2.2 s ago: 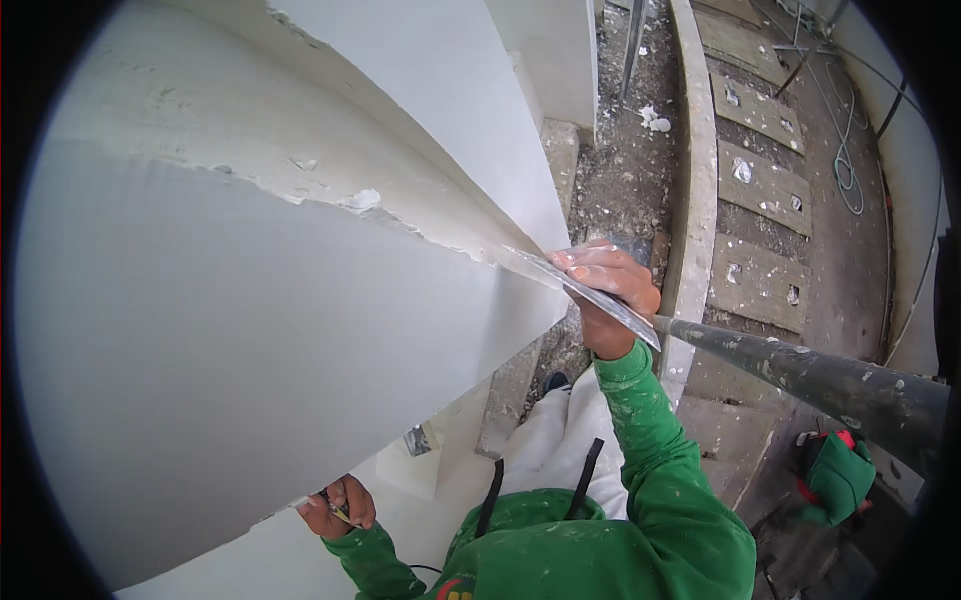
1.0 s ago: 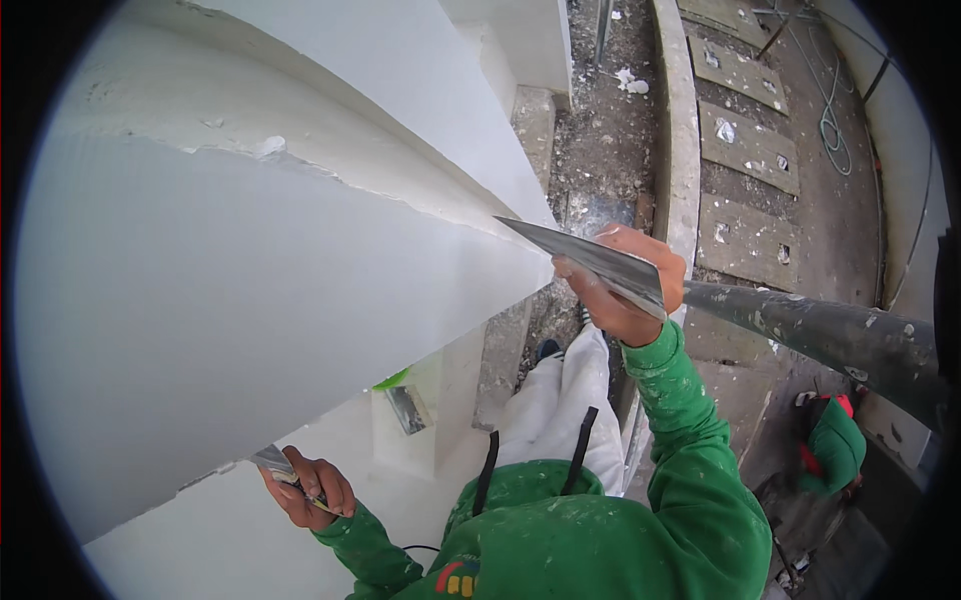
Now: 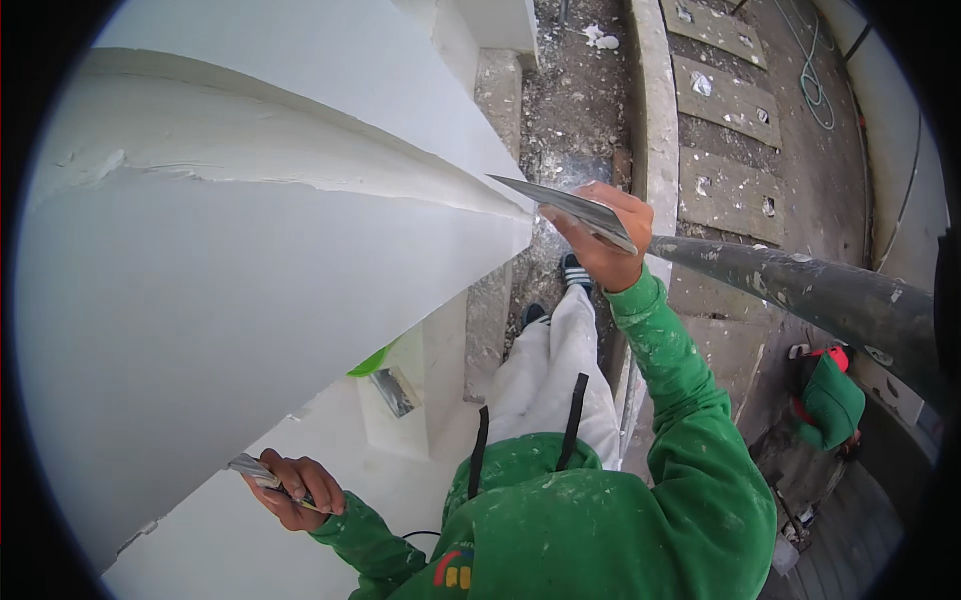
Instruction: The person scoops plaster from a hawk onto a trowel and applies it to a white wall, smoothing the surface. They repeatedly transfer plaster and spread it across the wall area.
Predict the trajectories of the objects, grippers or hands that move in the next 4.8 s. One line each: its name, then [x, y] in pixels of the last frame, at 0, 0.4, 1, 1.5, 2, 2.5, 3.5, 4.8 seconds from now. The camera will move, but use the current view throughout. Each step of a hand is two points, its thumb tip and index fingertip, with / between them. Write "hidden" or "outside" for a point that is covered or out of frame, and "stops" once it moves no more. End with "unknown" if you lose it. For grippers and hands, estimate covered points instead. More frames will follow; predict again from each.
rectangular steel scraper: [574, 210] [554, 234] [564, 228] [559, 243] [580, 295] hidden [583, 243] [496, 156]
wide putty knife with handle: [255, 471] [260, 470] [276, 471] [294, 461] [245, 462] [224, 466] [168, 497] [163, 477]
left hand: [263, 491]/[258, 452] [262, 488]/[252, 446] [274, 483]/[266, 444] [288, 476]/[279, 436] [271, 506]/[252, 457] [261, 521]/[248, 472] [215, 542]/[211, 506] [209, 531]/[183, 478]
right hand: [548, 217]/[548, 200] [552, 240]/[548, 229] [559, 236]/[558, 228] [561, 242]/[562, 238] [549, 294]/[555, 277] unknown

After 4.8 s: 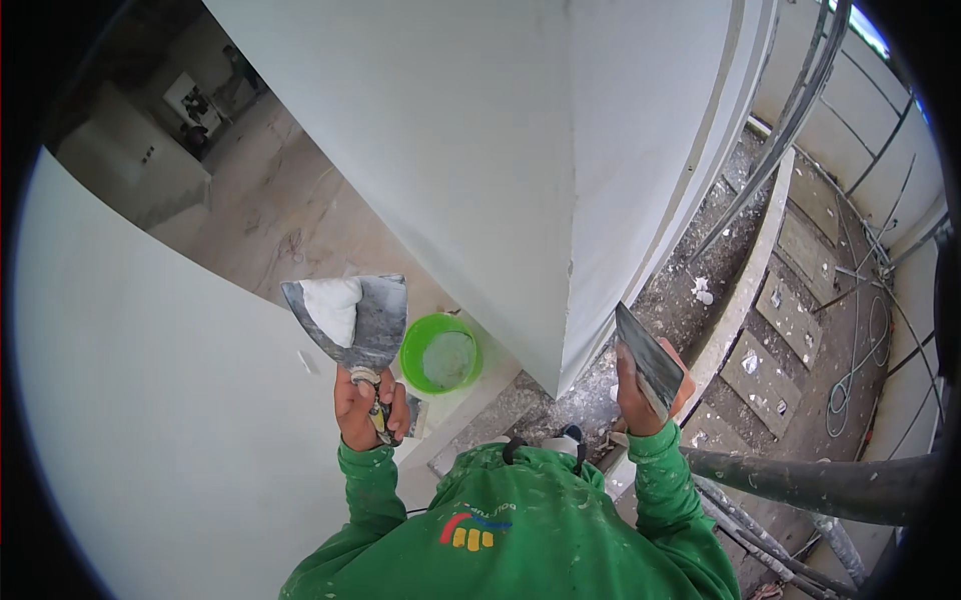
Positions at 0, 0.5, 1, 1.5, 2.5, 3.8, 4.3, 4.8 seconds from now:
rectangular steel scraper: [649, 361] [658, 343] [633, 362] [637, 343] [653, 362] [612, 372] [610, 375] [654, 351]
wide putty knife with handle: [353, 330] [311, 331] [318, 327] [330, 324] [334, 340] [344, 312] [324, 324] [333, 326]
left hand: [358, 384]/[359, 343] [327, 391]/[341, 374] [334, 387]/[349, 369] [343, 384]/[354, 359] [343, 373]/[357, 361] [359, 377]/[374, 358] [344, 384]/[357, 371] [349, 385]/[362, 369]
right hand: [624, 346]/[633, 348] [633, 345]/[644, 343] [619, 353]/[631, 344] [616, 343]/[626, 336] [621, 356]/[635, 345] [604, 370]/[610, 359] [602, 373]/[608, 367] [624, 337]/[646, 318]

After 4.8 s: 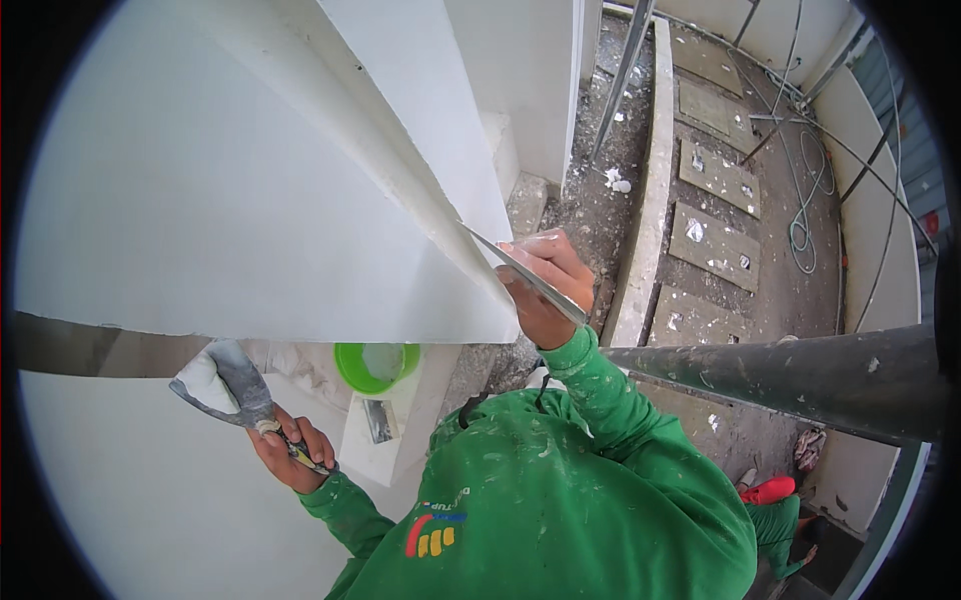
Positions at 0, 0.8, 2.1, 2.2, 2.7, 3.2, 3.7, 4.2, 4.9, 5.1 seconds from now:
rectangular steel scraper: [529, 276] [577, 167] [536, 167] [542, 226] [538, 227] [578, 309] [545, 339] [509, 370] [482, 262] [529, 389]
wide putty knife with handle: [228, 388] [235, 388] [240, 380] [239, 382] [232, 385] [255, 394] [292, 388] [262, 413] [259, 395] [246, 399]
left hand: [263, 434]/[272, 413] [268, 433]/[268, 405] [272, 428]/[270, 397] [271, 429]/[268, 397] [267, 430]/[272, 402] [286, 446]/[281, 413] [314, 449]/[304, 407] [288, 465]/[287, 449] [285, 451]/[283, 427] [280, 455]/[273, 427]
right hand: [492, 274]/[499, 245] [495, 164]/[517, 149] [491, 188]/[512, 177] [509, 223]/[522, 213] [503, 232]/[514, 216] [563, 319]/[568, 314] [567, 404]/[575, 399] [525, 388]/[528, 368] [497, 292]/[486, 260] [524, 383]/[517, 380]

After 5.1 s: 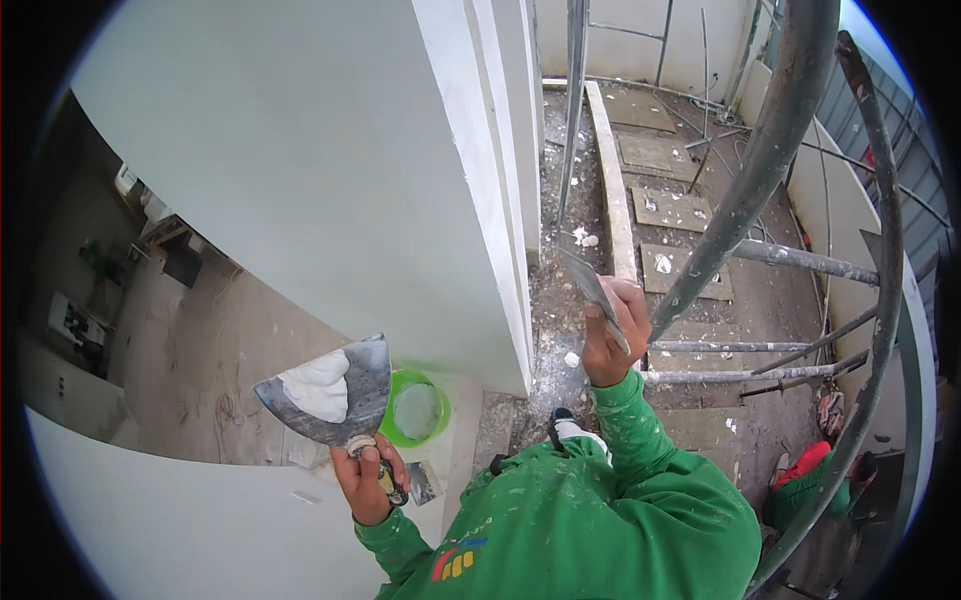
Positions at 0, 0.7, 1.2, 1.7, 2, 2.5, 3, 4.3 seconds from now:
rectangular steel scraper: [593, 295] [473, 365] [605, 246] outside hidden outside outside [551, 337]
wide putty knife with handle: [333, 396] [379, 373] [320, 393] [309, 394] [310, 399] [312, 395] [308, 400] [419, 376]
left hand: [371, 447]/[359, 425] [423, 450]/[414, 429] [354, 458]/[338, 432] [354, 456]/[336, 432] [359, 452]/[358, 445] [355, 451]/[366, 445] [357, 458]/[339, 433] [434, 458]/[434, 452]
right hand: [586, 304]/[588, 279] [508, 405]/[467, 385] [619, 254]/[612, 219] outside unknown

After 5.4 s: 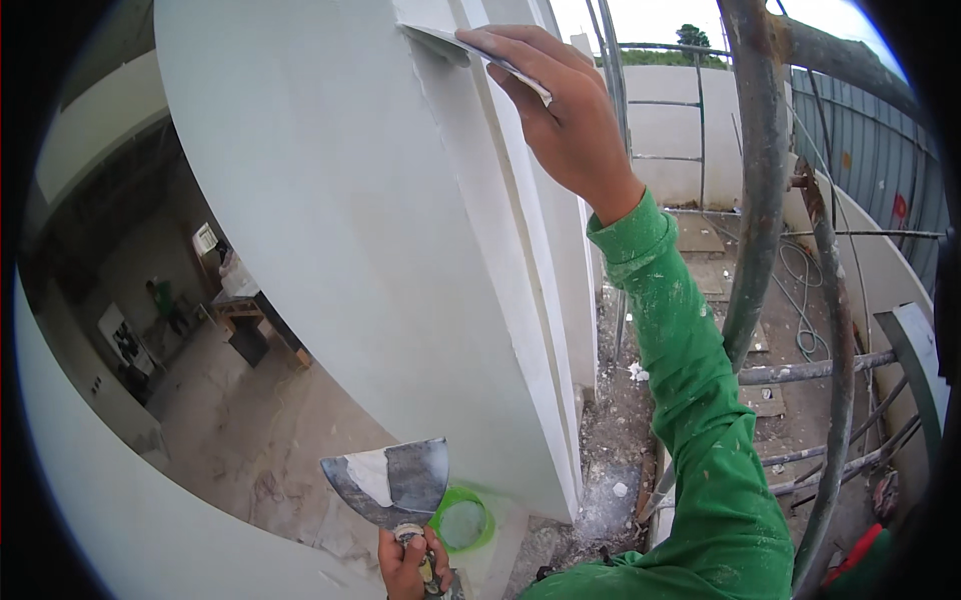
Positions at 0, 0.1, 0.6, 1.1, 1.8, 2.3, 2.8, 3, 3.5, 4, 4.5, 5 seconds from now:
rectangular steel scraper: [470, 54] [454, 56] [527, 344] [550, 442] [628, 211] [482, 212] [490, 153] [482, 80] [542, 400] [577, 499] [547, 115] [501, 287]
wide putty knife with handle: [390, 484] [388, 490] [405, 487] [431, 511] [445, 510] [432, 507] [423, 492] [419, 496] [399, 507] [508, 524] [442, 512] [435, 518]
left hand: [418, 538]/[413, 523] [417, 542]/[408, 522] [421, 540]/[415, 525] [441, 560]/[442, 527] [442, 555]/[456, 517] [433, 551]/[436, 516] [428, 539]/[432, 506] [424, 541]/[426, 509] [400, 552]/[403, 516] [476, 562]/[503, 532] [430, 560]/[451, 523] [432, 561]/[438, 525]
right hand: [509, 69]/[473, 36] [493, 79]/[456, 32] [526, 368]/[513, 342] [566, 454]/[550, 439] [630, 241]/[621, 194] [532, 248]/[484, 206] [543, 192]/[501, 144] [508, 86]/[445, 22] [542, 425]/[533, 400] [574, 516]/[570, 483] [580, 155]/[551, 107] [533, 313]/[497, 283]

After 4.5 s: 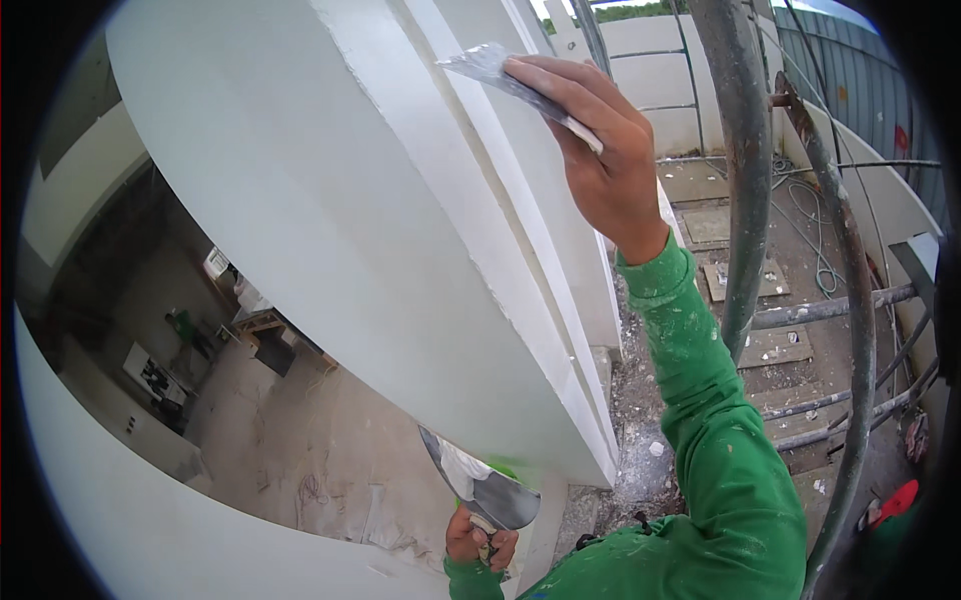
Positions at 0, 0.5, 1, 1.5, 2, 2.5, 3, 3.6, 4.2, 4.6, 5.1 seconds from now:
rectangular steel scraper: [514, 90] [503, 259] [570, 228] [432, 140] [585, 410] [563, 472] [581, 515] [583, 479] [577, 450] [606, 200] [386, 4]
wide putty knife with handle: [478, 487] [473, 496] [470, 485] [467, 493] [472, 496] [510, 496] [533, 518] [544, 516] [450, 466] [423, 463] [415, 474]
left hand: [471, 536]/[488, 497] [474, 538]/[477, 502] [473, 533]/[478, 500] [466, 536]/[468, 504] [471, 541]/[474, 503] [491, 535]/[509, 501] [510, 529]/[522, 507] [509, 550]/[544, 536] [479, 521]/[474, 507] [447, 510]/[441, 497] [447, 517]/[445, 509]
right hand: [553, 122]/[514, 81] [538, 279]/[497, 255] [598, 248]/[568, 221] [479, 163]/[425, 126] [597, 425]/[583, 408] [598, 481]/[566, 459] [585, 488]/[570, 480] [604, 503]/[578, 485] [598, 472]/[574, 465] [622, 195]/[612, 164] [429, 13]/outside

